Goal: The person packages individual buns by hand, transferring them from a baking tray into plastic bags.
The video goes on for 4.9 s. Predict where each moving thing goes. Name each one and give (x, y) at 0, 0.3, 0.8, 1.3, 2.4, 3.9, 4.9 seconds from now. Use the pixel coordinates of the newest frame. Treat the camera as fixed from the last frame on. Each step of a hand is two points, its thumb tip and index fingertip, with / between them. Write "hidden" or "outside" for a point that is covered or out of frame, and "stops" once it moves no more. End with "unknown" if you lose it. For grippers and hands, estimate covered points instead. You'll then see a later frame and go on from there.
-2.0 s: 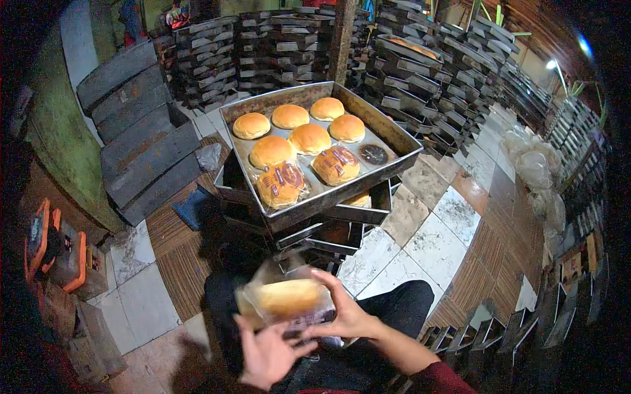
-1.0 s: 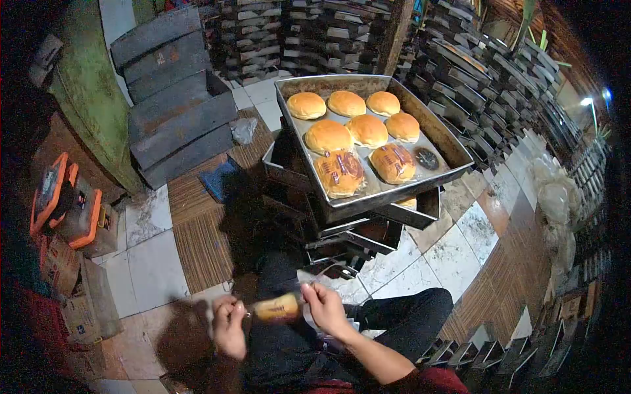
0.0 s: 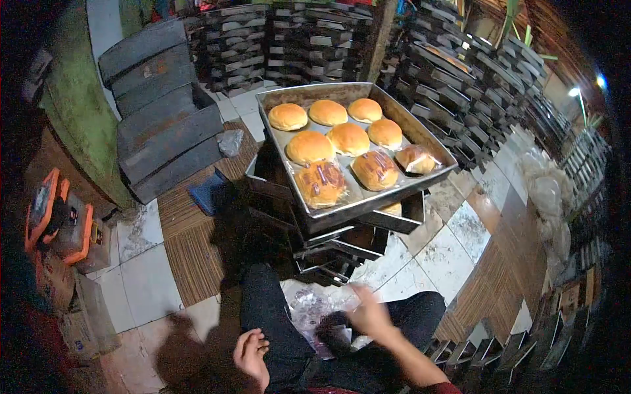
round golden bun: (310, 148) (310, 148) (310, 148) (310, 148) (315, 141) (316, 329) (293, 343)
clear printed plastic bag: hidden (312, 317) (307, 325) (325, 332) (249, 286) (285, 351) (287, 326)
left hand: (252, 335)/(255, 330) (287, 334)/(293, 331) (288, 330)/(288, 327) (283, 316)/(290, 310) (219, 307)/(234, 306) (247, 349)/(261, 347) (268, 328)/(257, 288)
right hand: (359, 307)/(369, 287) (328, 332)/(324, 321) (321, 320)/(326, 321) (337, 300)/(340, 292) (310, 138)/(314, 124) (346, 304)/(333, 317) outside/(310, 346)

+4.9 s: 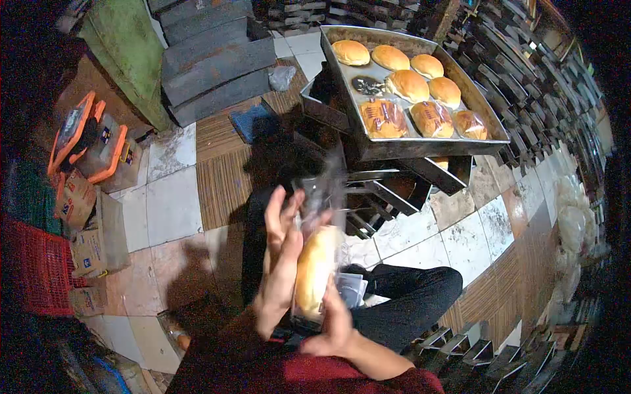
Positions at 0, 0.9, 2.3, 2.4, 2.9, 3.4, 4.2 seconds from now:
round golden bun: (317, 271) (298, 192) (293, 281) (302, 281) (285, 257) (309, 251) (364, 71)
clear printed plastic bag: (317, 246) (307, 205) (294, 275) (305, 282) (286, 248) (309, 252) (365, 72)
left hand: (300, 239)/(294, 200) (254, 183)/(293, 170) (267, 254)/(266, 254) (269, 265)/(267, 260) (246, 248)/(247, 258) (240, 271)/(251, 270) outside
right hand: (306, 340)/(335, 277) (316, 287)/(315, 278) (296, 250)/(297, 259) (306, 251)/(306, 255) (309, 238)/(314, 250) (298, 265)/(321, 229) (345, 277)/(349, 271)

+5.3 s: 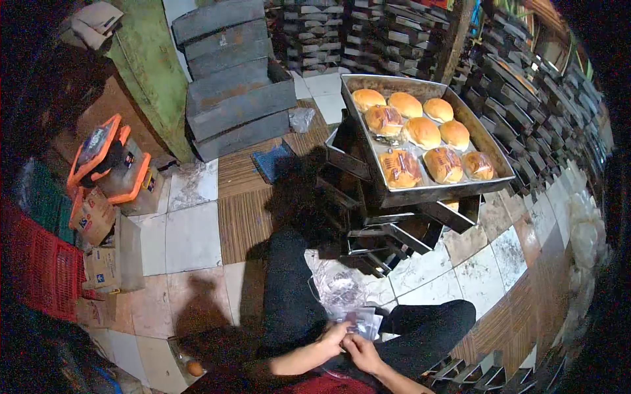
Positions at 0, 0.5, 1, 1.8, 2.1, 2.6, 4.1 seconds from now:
round golden bun: (422, 132) (422, 132) (422, 132) (438, 134) (393, 282) (387, 277) (386, 258)
clear printed plastic bag: (353, 327) (363, 288) (340, 241) (342, 249) (355, 295) (379, 274) (393, 245)
left hand: (352, 320)/(355, 324) (331, 273)/(342, 255) (311, 221)/(315, 228) (312, 252)/(314, 247) (345, 284)/(342, 261) (380, 321)/(374, 277) (362, 369)/(381, 345)
right hand: (348, 341)/(346, 341) (408, 262)/(400, 261) (397, 171)/(404, 172) (447, 119)/(432, 115) (397, 287)/(406, 248) (345, 372)/(356, 303) (379, 271)/(398, 232)

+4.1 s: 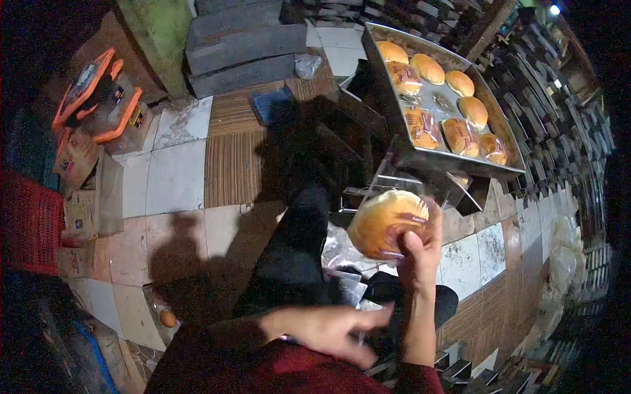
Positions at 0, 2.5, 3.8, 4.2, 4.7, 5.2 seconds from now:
round golden bun: (388, 225) (437, 91) stops
round golden bun: (472, 111) (472, 111) (472, 111) (472, 111) (469, 106) (500, 104)
clear printed plastic bag: (394, 212) (437, 91) stops
clear printed plastic bag: hidden hidden (375, 229) (359, 210) (320, 206) (327, 220)
left hand: (351, 350)/(373, 324) (245, 266)/(236, 260) (341, 226)/(350, 220) (332, 219)/(326, 222) (302, 220)/(306, 217) (307, 220)/(315, 215)
right hand: (390, 241)/(415, 199) (354, 260)/(360, 244) (424, 241)/(438, 218) (420, 203)/(430, 213) (478, 91)/(479, 103) (514, 100)/(499, 100)

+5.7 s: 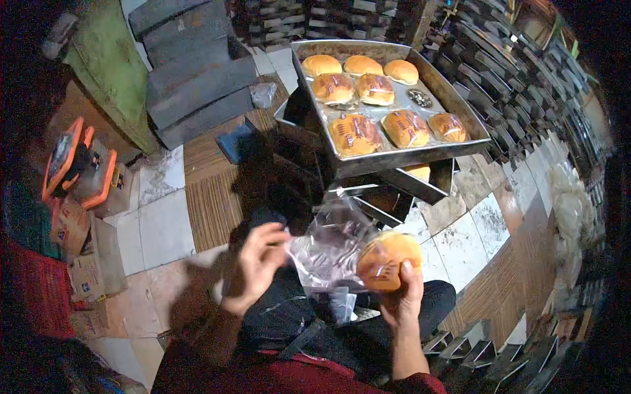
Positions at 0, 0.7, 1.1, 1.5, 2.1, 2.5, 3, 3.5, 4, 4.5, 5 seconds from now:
round golden bun: (388, 262) (349, 272) (302, 264) (276, 229) (269, 220) (289, 307) (301, 311) (283, 280) (346, 209) (416, 93) (416, 93)
clear printed plastic bag: (340, 251) (340, 251) (306, 262) (288, 243) (278, 223) (293, 296) (305, 309) (284, 280) (345, 209) (416, 93) (416, 93)
left hand: (282, 251)/(275, 230) (358, 328)/(321, 245) (273, 247)/(314, 250) (216, 229)/(266, 207) (224, 239)/(258, 219) (228, 308)/(229, 298) (269, 297)/(265, 291) (242, 280)/(247, 291) (224, 290)/(234, 285) (273, 287)/(278, 284) (302, 291)/(307, 290)
right hand: (408, 262)/(399, 246) (323, 379)/(318, 288) (293, 322)/(295, 291) (296, 306)/(293, 293) (326, 370)/(327, 324) (290, 299)/(296, 289) (296, 297)/(295, 296) (305, 282)/(308, 291) (325, 233)/(362, 177) (335, 288)/(341, 272) (337, 301)/(331, 290)

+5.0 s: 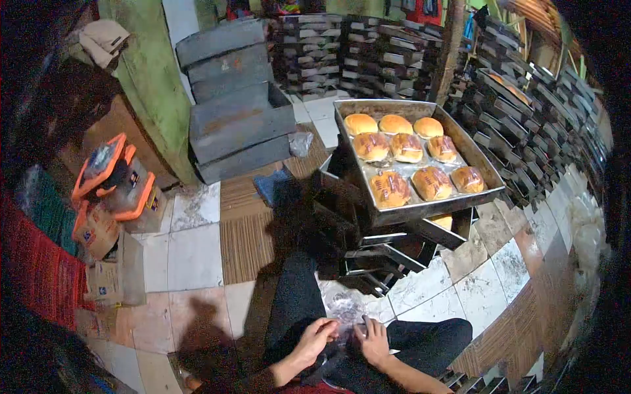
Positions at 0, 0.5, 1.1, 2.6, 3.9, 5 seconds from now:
round golden bun: (360, 124) (360, 124) hidden hidden (423, 306) (323, 263)
clear printed plastic bag: (345, 323) (342, 327) (346, 337) (324, 269) (379, 278) (323, 274)
left hand: (334, 323)/(338, 323) (334, 314)/(333, 317) (351, 323)/(349, 331) (296, 283)/(305, 286) (341, 294)/(334, 276) (293, 252)/(332, 245)
right hand: (362, 336)/(358, 326) (354, 318)/(355, 318) (347, 367)/(345, 365) (383, 110)/(384, 105) (422, 316)/(437, 304) (347, 313)/(353, 305)

